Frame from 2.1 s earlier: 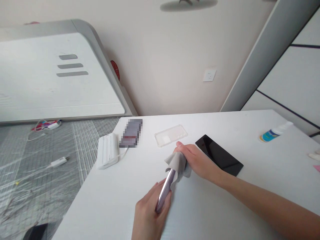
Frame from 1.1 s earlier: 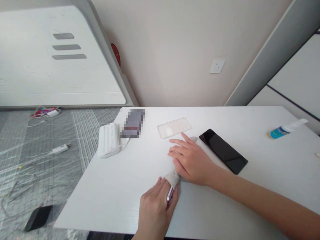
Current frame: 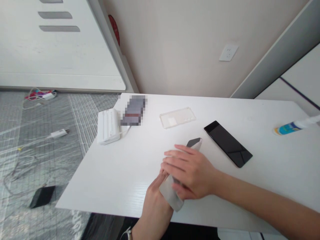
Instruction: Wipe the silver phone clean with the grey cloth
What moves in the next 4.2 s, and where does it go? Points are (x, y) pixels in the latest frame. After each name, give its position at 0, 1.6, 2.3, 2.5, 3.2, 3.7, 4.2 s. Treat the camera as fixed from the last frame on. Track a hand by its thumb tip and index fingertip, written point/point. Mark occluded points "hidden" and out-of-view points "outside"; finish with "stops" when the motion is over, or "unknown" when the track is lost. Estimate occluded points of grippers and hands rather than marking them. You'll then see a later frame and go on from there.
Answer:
grey cloth: (174, 187) (171, 193) (171, 185) (180, 174) (185, 155) (172, 187) (181, 165)
left hand: (168, 184)/(179, 180) (174, 173)/(176, 185) (175, 180)/(179, 186) (175, 179)/(178, 189) (177, 175)/(179, 185) stops
right hand: (171, 179)/(162, 165) (169, 184)/(165, 172) (168, 180)/(169, 174) (172, 168)/(171, 167) (176, 150)/(176, 153) (170, 173)/(169, 168) (171, 163)/(166, 154)

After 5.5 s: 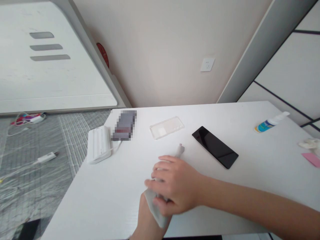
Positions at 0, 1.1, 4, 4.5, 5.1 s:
grey cloth: (160, 198) (173, 166) (165, 191) (163, 192) (170, 171)
right hand: (155, 193)/(153, 182) (164, 162)/(166, 166) (156, 177)/(157, 174) (158, 178)/(158, 176) (164, 161)/(161, 163)

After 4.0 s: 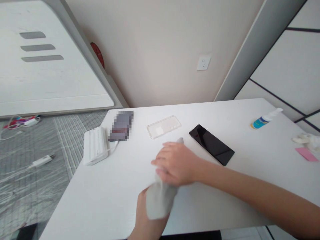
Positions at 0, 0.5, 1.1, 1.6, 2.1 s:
silver phone: hidden hidden (167, 179) (160, 193) hidden
grey cloth: (163, 191) (162, 192) (168, 170) (160, 176) (150, 233)
right hand: (155, 177)/(156, 174) (156, 177)/(157, 176) (162, 161)/(159, 163) (159, 157)/(146, 182) (150, 215)/(145, 197)

